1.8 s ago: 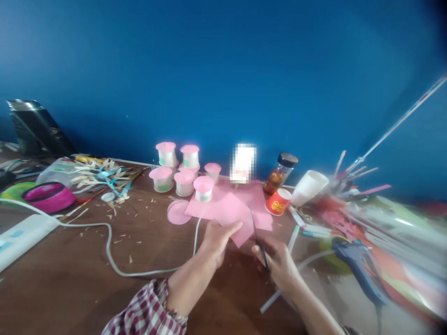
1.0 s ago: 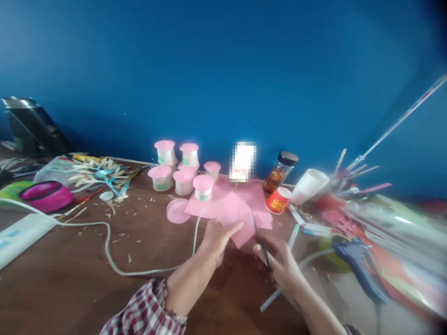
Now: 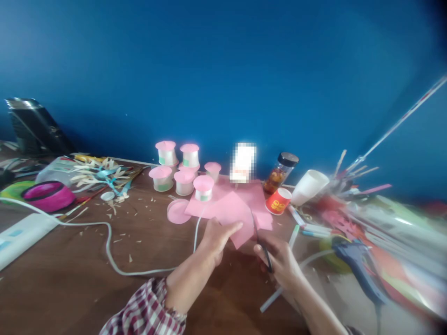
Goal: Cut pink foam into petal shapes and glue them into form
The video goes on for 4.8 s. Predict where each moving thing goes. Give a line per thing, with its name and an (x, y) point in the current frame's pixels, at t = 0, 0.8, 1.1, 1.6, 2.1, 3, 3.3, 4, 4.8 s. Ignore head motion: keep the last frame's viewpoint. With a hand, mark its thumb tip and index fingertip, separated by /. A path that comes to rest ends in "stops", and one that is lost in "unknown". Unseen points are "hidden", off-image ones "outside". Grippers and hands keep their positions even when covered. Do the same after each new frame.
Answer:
right hand: (254, 243)/(250, 241) (254, 244)/(255, 251) (255, 244)/(257, 252) (254, 244)/(255, 251) (253, 244)/(250, 245) stops

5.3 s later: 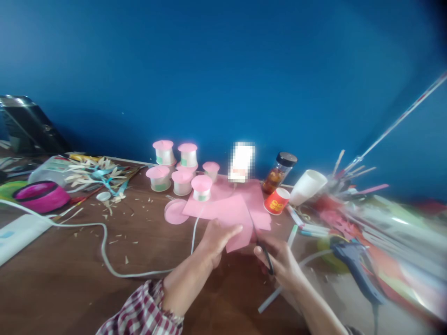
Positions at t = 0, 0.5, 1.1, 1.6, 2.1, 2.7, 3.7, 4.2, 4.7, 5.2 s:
left hand: (245, 225)/(241, 221) (246, 225)/(241, 222) (245, 225)/(241, 221) (246, 228)/(240, 219) (244, 228)/(240, 221) (244, 228)/(237, 225) (246, 231)/(241, 225) (247, 231)/(244, 225) (244, 231)/(241, 225) (245, 235)/(245, 228)
right hand: (255, 246)/(250, 248) (255, 245)/(250, 246) (253, 246)/(249, 245) (255, 246)/(250, 248) (255, 245)/(250, 248) (256, 246)/(252, 249) (258, 247)/(251, 248) (258, 247)/(254, 251) (258, 247)/(257, 253) (257, 251)/(257, 255)

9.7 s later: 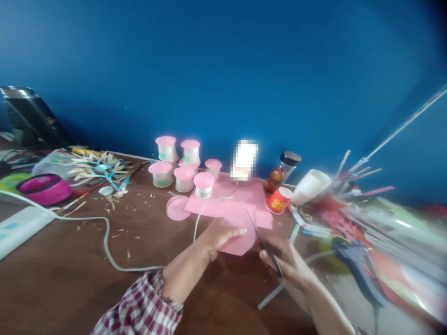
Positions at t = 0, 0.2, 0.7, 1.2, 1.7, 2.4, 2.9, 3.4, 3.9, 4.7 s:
left hand: (247, 229)/(246, 224) (247, 229)/(246, 224) (247, 229)/(246, 225) (247, 226)/(244, 220) (247, 228)/(245, 226) (247, 228)/(245, 227) (247, 229)/(243, 228) (247, 230)/(240, 232) stops

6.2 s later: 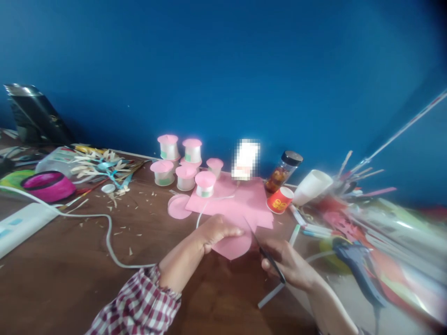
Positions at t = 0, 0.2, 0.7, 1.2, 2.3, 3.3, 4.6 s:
small pink foam piece: (234, 233) (230, 228) (239, 235) (239, 236) (239, 236) hidden (233, 208)
black-handled scissors: (265, 253) (266, 255) (265, 249) (264, 249) (264, 250) (267, 244) (249, 240)
left hand: (245, 231)/(239, 228) (241, 224)/(235, 220) (250, 235)/(247, 231) (250, 236)/(246, 232) (250, 237)/(248, 229) unknown
right hand: (260, 261)/(262, 261) (262, 261)/(256, 257) (262, 257)/(265, 262) (260, 257)/(265, 263) (260, 258)/(266, 263) (260, 247)/(265, 255) (239, 241)/(237, 237)

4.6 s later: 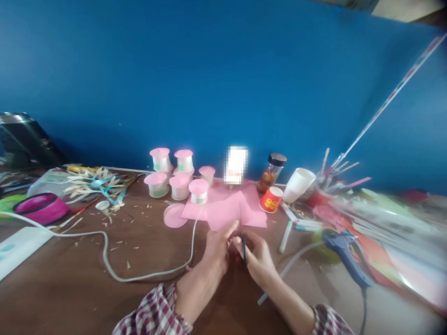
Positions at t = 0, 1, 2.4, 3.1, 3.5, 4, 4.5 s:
right hand: (233, 241)/(232, 238) (234, 240)/(233, 235) (237, 239)/(237, 244) (238, 239)/(239, 246) (239, 238)/(241, 247) (239, 240)/(239, 245) (238, 241)/(237, 244)

